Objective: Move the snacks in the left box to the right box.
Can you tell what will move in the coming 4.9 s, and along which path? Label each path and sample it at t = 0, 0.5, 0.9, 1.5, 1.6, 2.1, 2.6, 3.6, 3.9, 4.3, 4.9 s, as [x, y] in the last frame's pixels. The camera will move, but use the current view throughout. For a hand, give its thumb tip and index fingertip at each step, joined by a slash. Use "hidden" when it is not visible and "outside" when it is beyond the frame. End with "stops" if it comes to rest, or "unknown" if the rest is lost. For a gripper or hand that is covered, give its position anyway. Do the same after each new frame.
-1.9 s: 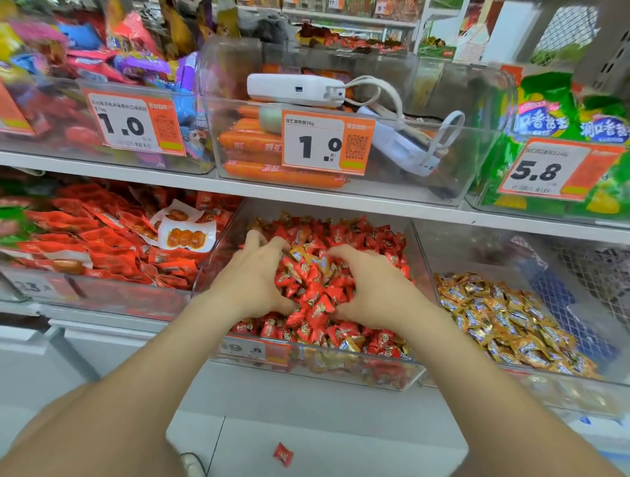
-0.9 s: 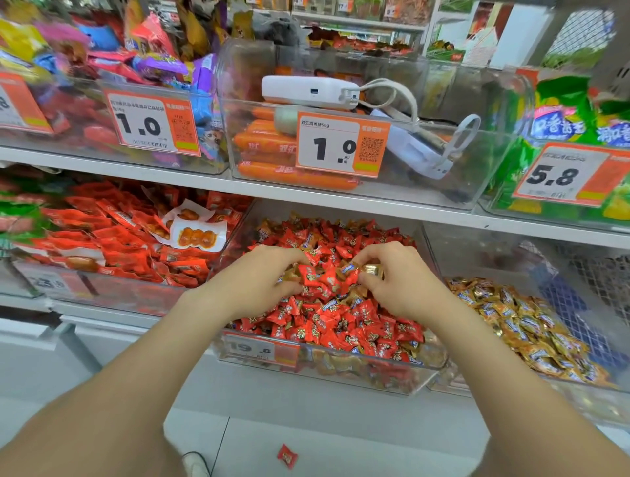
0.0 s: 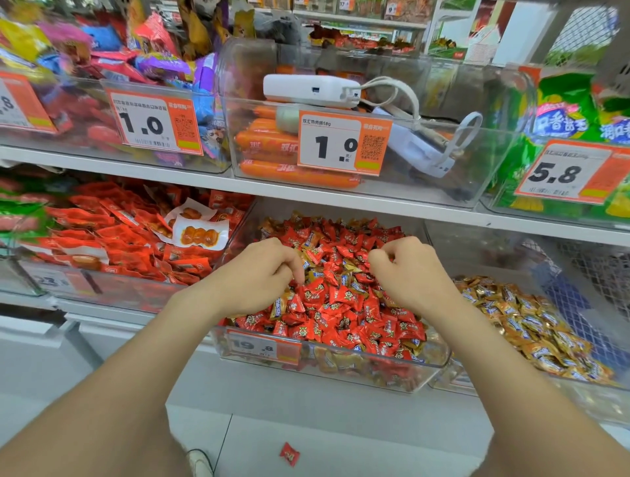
handful of gold-wrapped candies: [370, 263] [368, 260] hidden hidden hidden hidden hidden [343, 266] [345, 263] [347, 260] [351, 255]
handful of gold-wrapped candies: hidden [276, 273] [283, 283] [288, 279] [291, 279] [288, 269] [285, 257] [296, 289] [275, 273] hidden hidden
left hand: [288, 264]/[303, 283] [288, 278]/[274, 275] [278, 264]/[296, 273] [301, 298]/[296, 243] [308, 298]/[303, 247] [309, 288]/[310, 269] [296, 260]/[286, 264] [312, 304]/[301, 289] [289, 282]/[282, 274] [293, 282]/[286, 275] [299, 289]/[307, 269]
right hand: [381, 254]/[389, 280] [340, 257]/[343, 269] [365, 274]/[362, 272] [357, 255]/[362, 266] [360, 248]/[371, 269] [307, 279]/[311, 269] [337, 251]/[344, 269] [325, 261]/[328, 279] [324, 285]/[313, 278] [320, 292]/[296, 282] [329, 254]/[347, 273]

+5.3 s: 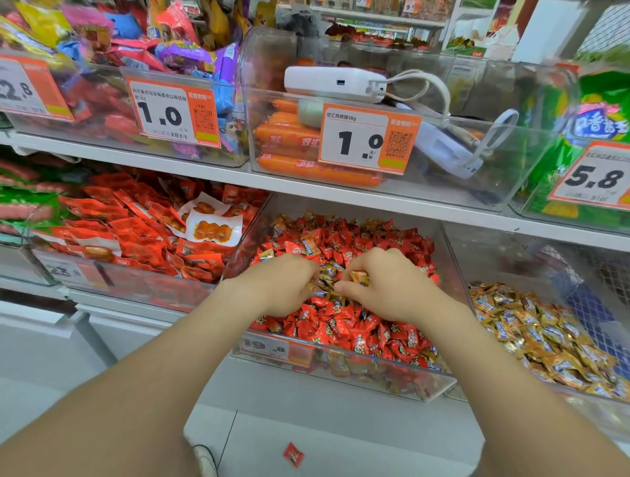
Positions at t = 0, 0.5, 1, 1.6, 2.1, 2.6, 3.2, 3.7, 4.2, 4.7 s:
handful of gold-wrapped candies: [358, 278] [358, 266] [357, 254] [390, 259] [541, 284] hidden hidden hidden hidden hidden
handful of gold-wrapped candies: hidden [293, 264] [316, 281] [318, 261] [370, 278] [551, 311] hidden hidden hidden hidden
left hand: [312, 288]/[311, 283] [297, 269]/[291, 272] [320, 287]/[322, 269] [339, 270]/[331, 269] [383, 266]/[383, 277] [573, 322]/[554, 312] [438, 315]/[423, 313] [352, 325]/[295, 280] [308, 290]/[313, 275] [297, 290]/[306, 284]
right hand: [334, 283]/[346, 288] [326, 287]/[319, 271] [340, 256]/[370, 271] [370, 250]/[385, 275] [513, 287]/[511, 300] [612, 328]/[594, 321] [473, 331]/[448, 317] [381, 320]/[345, 284] [345, 297]/[354, 288] [343, 307]/[336, 294]

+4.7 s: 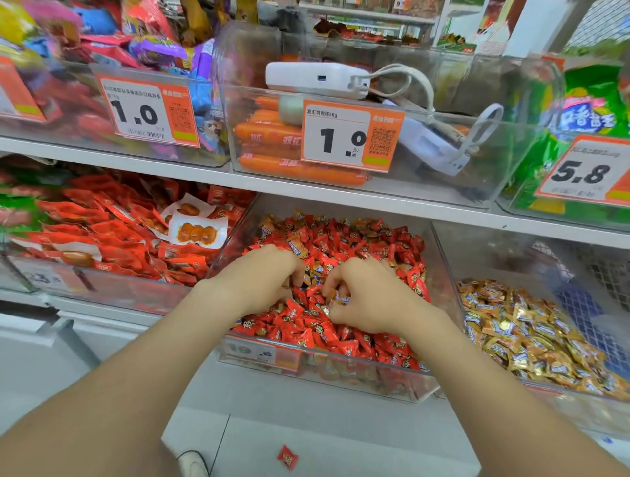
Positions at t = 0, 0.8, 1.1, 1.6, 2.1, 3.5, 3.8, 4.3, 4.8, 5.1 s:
handful of gold-wrapped candies: [343, 293] hidden hidden hidden hidden [373, 282] [350, 269] [390, 297] [388, 313] [379, 309]
handful of gold-wrapped candies: hidden hidden [280, 296] hidden hidden [339, 283] [333, 281] [316, 314] hidden hidden
left hand: [285, 292]/[294, 286] [274, 274]/[291, 287] [282, 309]/[296, 292] [289, 264]/[304, 275] [309, 264]/[314, 276] [341, 292]/[323, 302] [332, 279]/[327, 299] [338, 347]/[337, 345] [293, 305]/[300, 301] [307, 349]/[315, 330]
right hand: [332, 309]/[324, 296] [348, 265]/[328, 274] [340, 312]/[334, 306] [349, 276]/[348, 277] [371, 311]/[351, 303] [346, 296]/[352, 287] [348, 265]/[370, 279] [369, 307]/[353, 315] [382, 322]/[374, 321] [348, 329]/[355, 328]

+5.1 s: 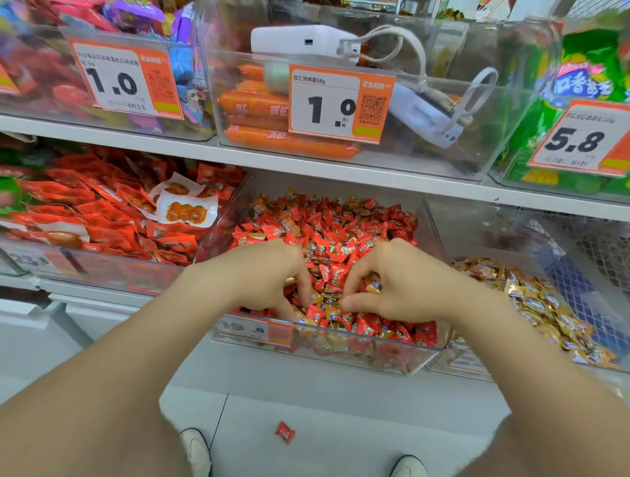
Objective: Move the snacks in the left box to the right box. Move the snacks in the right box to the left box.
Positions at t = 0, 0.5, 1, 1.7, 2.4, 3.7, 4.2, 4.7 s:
handful of gold-wrapped candies: [371, 284] [375, 271] [379, 258] [495, 272] hidden hidden hidden hidden
handful of gold-wrapped candies: hidden hidden [314, 301] [413, 291] hidden hidden hidden hidden
left hand: [299, 325]/[308, 307] [334, 271]/[297, 289] [323, 332]/[329, 331] [409, 283]/[412, 288] [534, 303]/[538, 314] [301, 192]/[292, 220] [320, 255]/[323, 242] [321, 292]/[320, 255]
right hand: [340, 304]/[347, 303] [351, 330]/[348, 321] [374, 268]/[387, 273] [501, 272]/[479, 267] [572, 287]/[551, 278] [328, 243]/[323, 227] [370, 249]/[348, 235] [311, 278]/[309, 254]

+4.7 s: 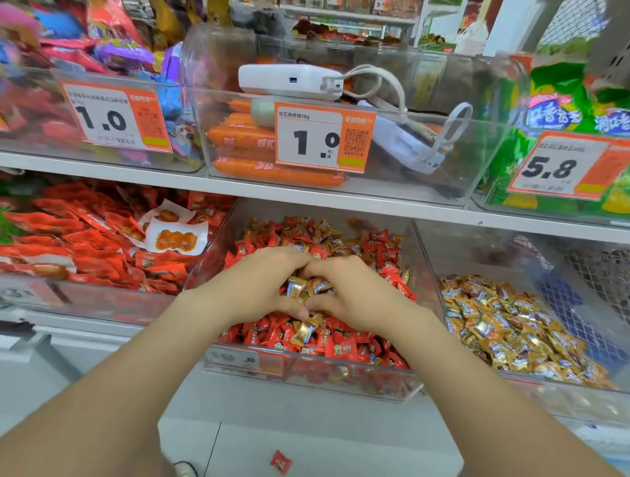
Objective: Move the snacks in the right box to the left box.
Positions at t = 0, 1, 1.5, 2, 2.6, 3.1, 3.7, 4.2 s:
handful of gold-wrapped candies: [319, 287] [355, 255] [368, 262] [353, 296] [343, 284] [488, 280] hidden hidden
handful of gold-wrapped candies: [296, 288] [302, 261] [305, 294] [305, 298] [303, 280] [384, 308] [520, 301] hidden
left hand: [312, 317]/[311, 280] [314, 265]/[316, 271] [327, 331]/[326, 301] [325, 321]/[307, 306] [320, 288]/[299, 279] [404, 302]/[370, 299] [546, 314]/[523, 294] [436, 304]/[446, 309]
right hand: [302, 304]/[299, 278] [341, 248]/[345, 262] [341, 261]/[373, 285] [333, 310]/[341, 304] [350, 290]/[365, 307] [495, 291]/[497, 306] [573, 316]/[532, 294] [505, 320]/[497, 281]

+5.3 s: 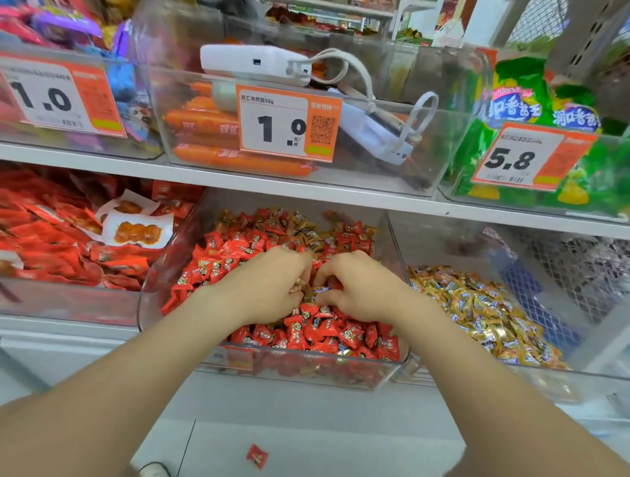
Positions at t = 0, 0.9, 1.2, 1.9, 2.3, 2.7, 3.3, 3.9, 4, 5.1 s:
handful of gold-wrapped candies: hidden [316, 265] [325, 276] [312, 263] [307, 272] [294, 259] [352, 274] hidden hidden hidden
handful of gold-wrapped candies: hidden hidden hidden [253, 250] [237, 253] [253, 256] [278, 262] [476, 292] [486, 291] hidden
left hand: [299, 290]/[302, 285] [287, 293]/[283, 268] [287, 296]/[285, 269] [270, 256]/[249, 261] [248, 256]/[262, 269] [259, 299]/[264, 286] [290, 254]/[286, 263] [497, 289]/[490, 298] [497, 295]/[490, 293] [293, 213]/[260, 210]
right hand: [313, 297]/[316, 286] [332, 263]/[307, 259] [316, 246]/[301, 257] [288, 277]/[294, 263] [291, 286]/[304, 279] [294, 260]/[307, 263] [347, 265]/[353, 254] [517, 308]/[495, 269] [535, 301]/[515, 283] [295, 231]/[300, 231]

